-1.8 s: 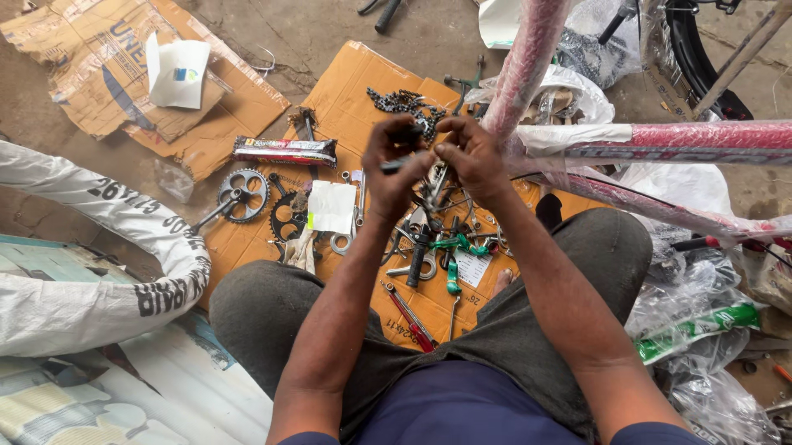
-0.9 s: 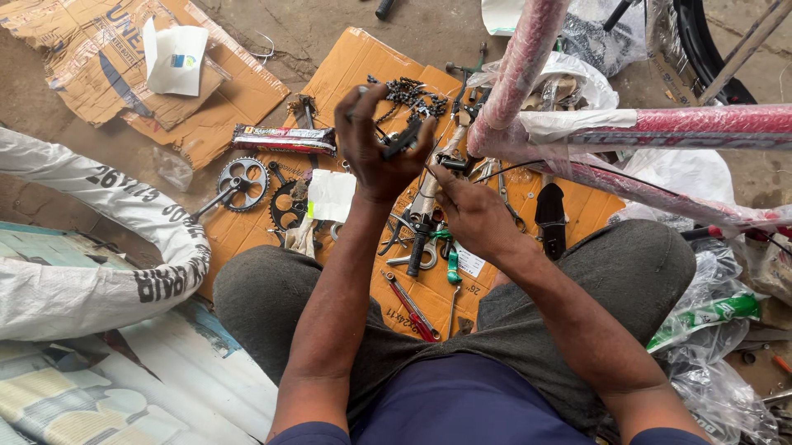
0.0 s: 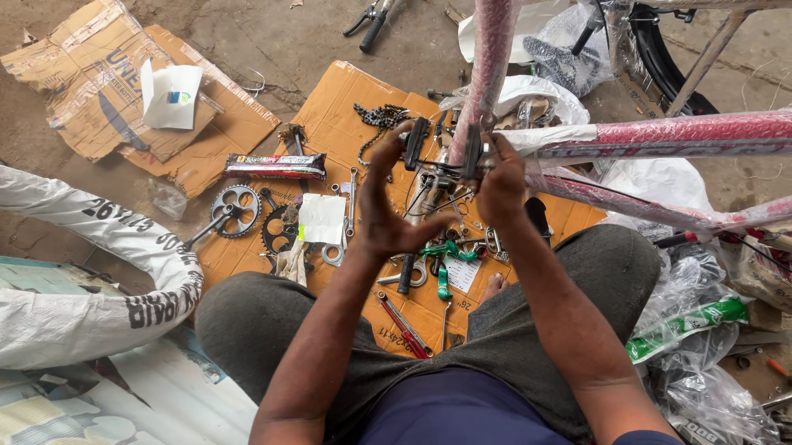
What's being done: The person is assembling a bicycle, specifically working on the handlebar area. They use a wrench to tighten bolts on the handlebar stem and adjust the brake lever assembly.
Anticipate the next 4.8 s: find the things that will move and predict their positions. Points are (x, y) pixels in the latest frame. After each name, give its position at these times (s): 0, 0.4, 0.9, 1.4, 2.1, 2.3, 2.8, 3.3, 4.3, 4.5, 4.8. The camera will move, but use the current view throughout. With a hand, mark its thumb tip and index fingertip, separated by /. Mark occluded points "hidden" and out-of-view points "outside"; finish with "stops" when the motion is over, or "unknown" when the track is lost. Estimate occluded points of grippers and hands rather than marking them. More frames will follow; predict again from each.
black brake caliper: (441, 158) (382, 164) (404, 216) (358, 195) (363, 189) (350, 179) (347, 175) (374, 188) (368, 195) (362, 197) (352, 197)
black brake cable: (460, 198) (520, 172) (508, 174) (501, 176) (495, 168) (505, 172) (506, 170) (511, 168) (514, 168) stops
left hand: (445, 212)/(373, 140) (403, 173)/(411, 161) (432, 200)/(437, 187) (381, 174)/(393, 179) (379, 155)/(395, 161) (353, 146)/(374, 151) (338, 148)/(377, 151) (376, 159)/(401, 175) (381, 171)/(399, 172) (378, 175)/(399, 167) (364, 152)/(398, 166)
right hand: (488, 141)/(473, 142) (448, 140)/(440, 156) (436, 136)/(430, 151) (405, 144)/(406, 154) (427, 130)/(425, 135) (442, 157)/(432, 161) (430, 198)/(428, 195) (429, 175)/(433, 175) (423, 184)/(432, 185) (421, 185)/(425, 188) (416, 187)/(420, 184)

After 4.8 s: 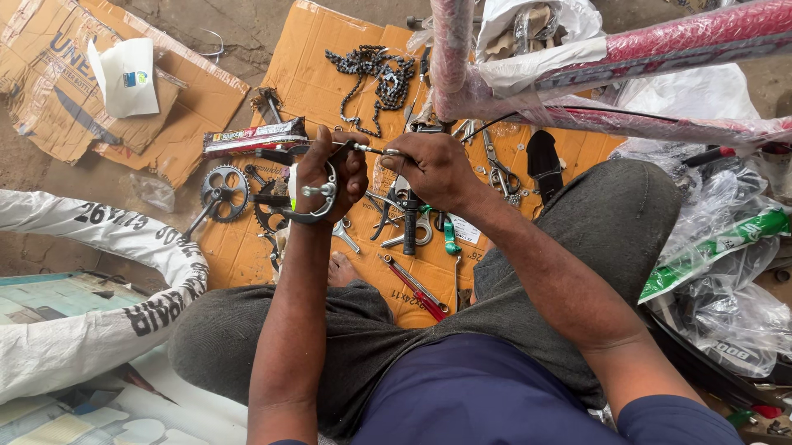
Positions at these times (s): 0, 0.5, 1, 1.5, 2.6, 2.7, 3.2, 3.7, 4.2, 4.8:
black brake caliper: (316, 185) (322, 188) (329, 191) (354, 193) (361, 180) (356, 182) (355, 176) (354, 179) (354, 176) (337, 162)
black brake cable: (497, 120) (499, 122) (490, 128) (481, 133) (476, 130) (475, 133) (474, 124) stops
left hand: (318, 131)/(361, 140) (345, 142)/(365, 143) (357, 142)/(359, 136) (373, 142)/(366, 140) (366, 142)/(362, 141) (362, 141)/(358, 139) (361, 133)/(357, 132) (374, 126)/(368, 124) (374, 123)/(362, 145) (354, 111)/(348, 133)
right hand: (383, 163)/(389, 158) (386, 158)/(397, 160) (394, 166)/(401, 143) (397, 183)/(407, 205) (401, 177)/(401, 186) (397, 187)/(398, 181) (397, 181)/(394, 171) (404, 152)/(401, 157) (381, 191)/(373, 169) (404, 166)/(400, 151)

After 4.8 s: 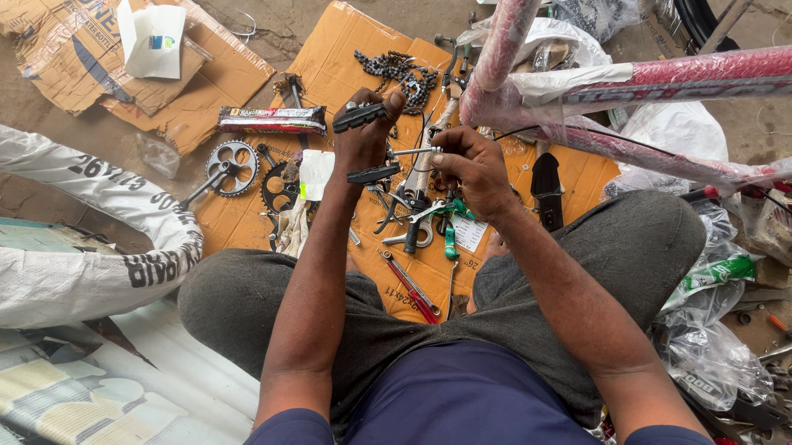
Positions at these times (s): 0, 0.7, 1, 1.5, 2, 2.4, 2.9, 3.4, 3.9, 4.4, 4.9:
black brake caliper: (374, 146) (374, 144) (369, 143) (381, 145) (425, 141) (416, 80) (406, 74) (357, 75) (349, 60) (419, 66) (402, 52)
black plastic mudguard: (547, 189) (547, 189) (547, 189) (547, 189) (547, 189) (547, 216) (555, 208) (517, 238) (580, 202) (566, 157) (547, 133)
black brake cable: (510, 132) (510, 132) (509, 132) (516, 132) (515, 134) (506, 125) (504, 135) (497, 152) (468, 160) (472, 158) (470, 153)
left hand: (403, 99)/(386, 122) (402, 98)/(388, 121) (397, 96)/(386, 119) (402, 89)/(408, 104) (445, 114)/(446, 121) (425, 74)/(429, 78) (420, 83)/(413, 76) (369, 88)/(374, 82) (362, 81)/(366, 76) (402, 97)/(411, 97) (387, 88)/(401, 85)
right hand: (436, 159)/(433, 145) (450, 135)/(434, 137) (448, 137)/(433, 134) (424, 145)/(416, 143) (502, 154)/(493, 160) (524, 254)/(551, 253) (539, 239)/(540, 240) (536, 248)/(539, 242) (611, 238)/(631, 243) (588, 168)/(591, 184) (566, 155)/(566, 159)

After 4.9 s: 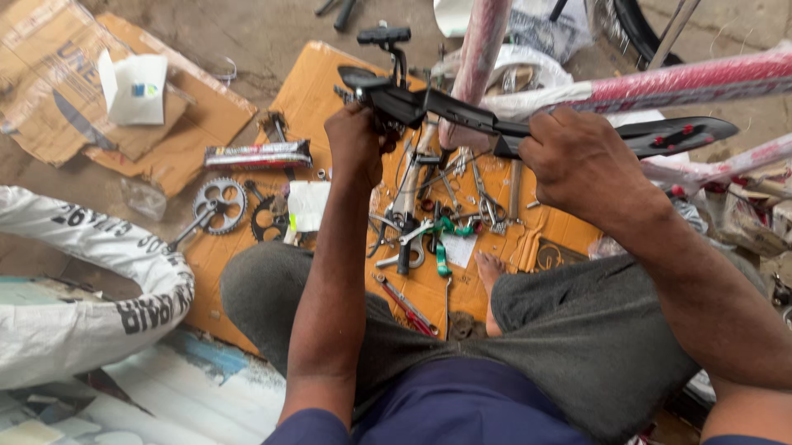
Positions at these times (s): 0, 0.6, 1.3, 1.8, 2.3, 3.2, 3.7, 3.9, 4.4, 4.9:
black brake caliper: (384, 77) (389, 83) (375, 83) (369, 92) (373, 92) (374, 94) (415, 109) (385, 99) stops
black plastic mudguard: (526, 136) (495, 139) (465, 145) (468, 149) (472, 143) (469, 155) (471, 169) (477, 160) (489, 155) (475, 158)
black brake cable: (455, 164) (449, 171) (435, 183) (427, 185) (440, 182) (433, 185) stops
left hand: (372, 110)/(384, 106) (374, 113)/(377, 114) (359, 103)/(390, 95) (355, 113)/(384, 102) (356, 111)/(385, 103) (375, 124)/(397, 115) (397, 126)/(413, 126) (372, 119)/(394, 109) (382, 120)/(409, 116) (376, 119)/(406, 115)
right hand: (545, 156)/(545, 160) (509, 168)/(515, 170) (479, 171)/(494, 182) (441, 191)/(470, 170) (439, 170)/(451, 126) (435, 171)/(425, 117) (434, 172)/(422, 121) (452, 174)/(440, 120) (466, 168)/(449, 121) (450, 170)/(428, 128)

